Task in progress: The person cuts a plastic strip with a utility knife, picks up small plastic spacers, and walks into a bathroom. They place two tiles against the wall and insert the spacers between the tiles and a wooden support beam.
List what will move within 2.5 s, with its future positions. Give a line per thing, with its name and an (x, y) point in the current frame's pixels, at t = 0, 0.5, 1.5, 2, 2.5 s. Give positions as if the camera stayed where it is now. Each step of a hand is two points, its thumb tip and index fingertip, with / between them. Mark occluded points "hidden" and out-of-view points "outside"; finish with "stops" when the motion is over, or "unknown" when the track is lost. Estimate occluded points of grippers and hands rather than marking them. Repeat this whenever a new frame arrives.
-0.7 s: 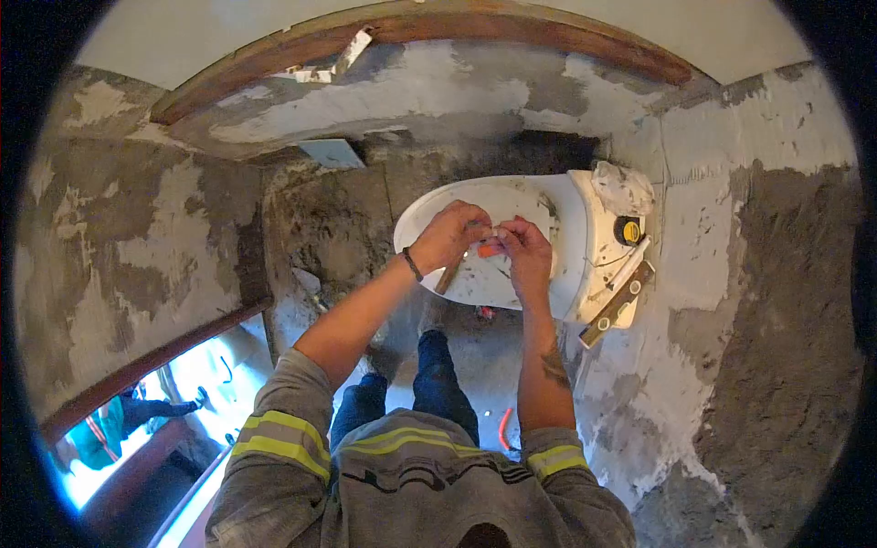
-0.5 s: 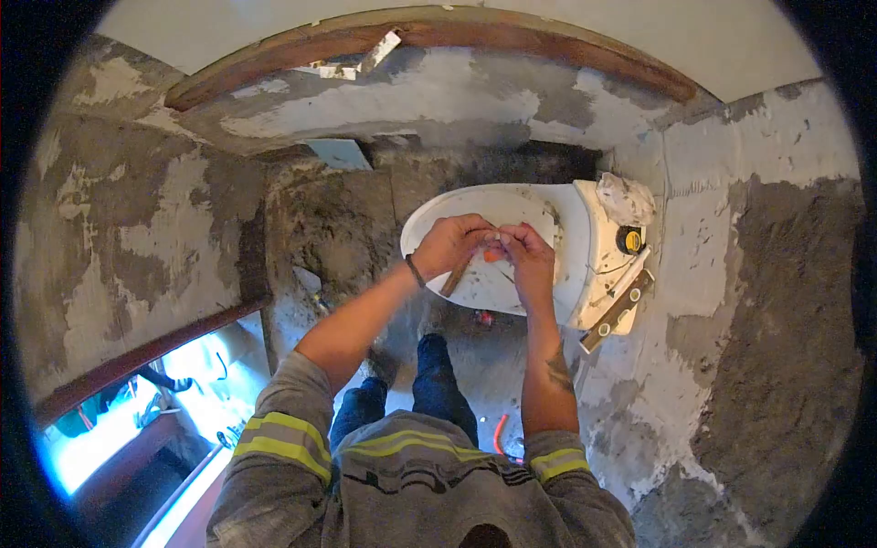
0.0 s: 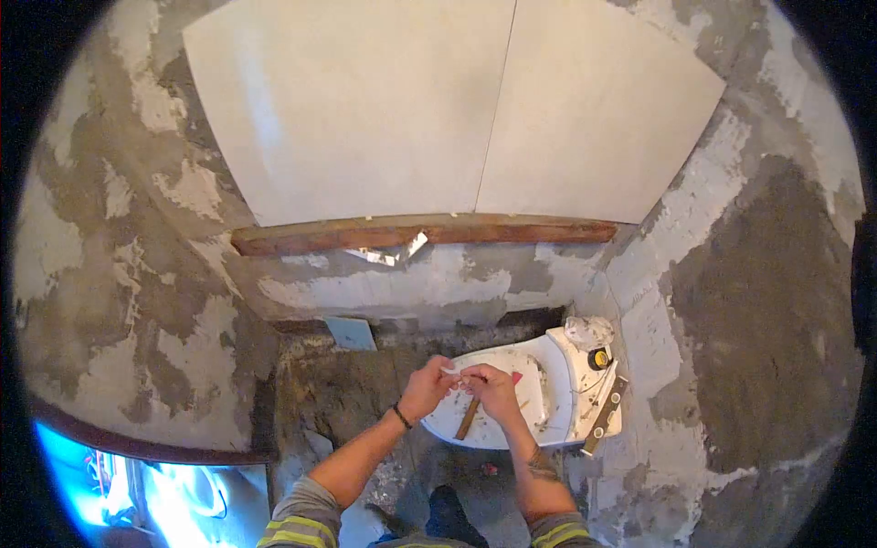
small white plastic spacers: (452, 373) (403, 397) (418, 375) (427, 362) (429, 320)
left hand: (457, 373)/(457, 371) (396, 398)/(400, 393) (419, 377)/(429, 370) (416, 360)/(420, 350) (414, 317)/(422, 309)
right hand: (466, 372)/(465, 367) (412, 390)/(415, 386) (430, 393)/(432, 388) (436, 357)/(433, 350) (436, 312)/(433, 308)

